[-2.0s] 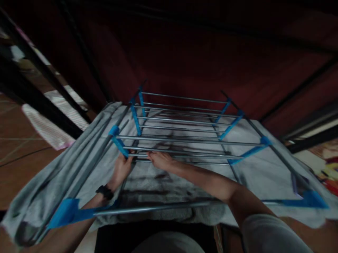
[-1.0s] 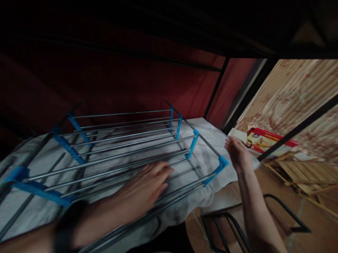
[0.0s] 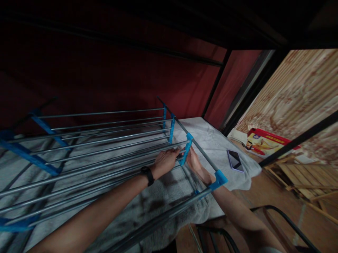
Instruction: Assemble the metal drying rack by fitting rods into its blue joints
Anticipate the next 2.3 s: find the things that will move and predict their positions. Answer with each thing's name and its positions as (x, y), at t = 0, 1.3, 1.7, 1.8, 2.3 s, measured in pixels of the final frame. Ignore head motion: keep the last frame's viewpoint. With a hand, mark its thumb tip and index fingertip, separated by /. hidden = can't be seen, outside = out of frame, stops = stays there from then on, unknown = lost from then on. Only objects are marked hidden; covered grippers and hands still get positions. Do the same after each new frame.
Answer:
metal drying rack with blue joints: (121, 160) (120, 169) (122, 169) (122, 166) (114, 166)
left hand: (173, 156)/(180, 154) (174, 159)/(176, 161) (174, 160)/(174, 160) stops

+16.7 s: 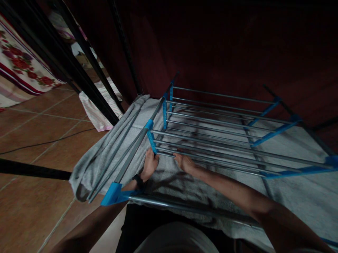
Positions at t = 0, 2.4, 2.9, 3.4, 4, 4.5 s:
metal drying rack with blue joints: (206, 146) (208, 145) (213, 145) (208, 139) stops
left hand: (158, 155)/(159, 148) (158, 153)/(159, 152) (147, 162)/(146, 155) unknown

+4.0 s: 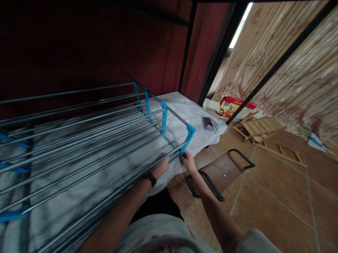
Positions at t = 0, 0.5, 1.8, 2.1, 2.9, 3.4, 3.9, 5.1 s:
metal drying rack with blue joints: (103, 141) (104, 141) (106, 141) (106, 142) (107, 142) (107, 142) (105, 142) (108, 150)
left hand: (168, 163)/(170, 162) (169, 163)/(171, 160) (172, 157)/(173, 157) unknown
right hand: (182, 158)/(179, 152) (182, 157)/(178, 154) (181, 152)/(180, 152) (181, 152)/(180, 150) (181, 153)/(180, 151) (182, 153)/(180, 152) (182, 155)/(179, 152) (177, 158)/(170, 150)

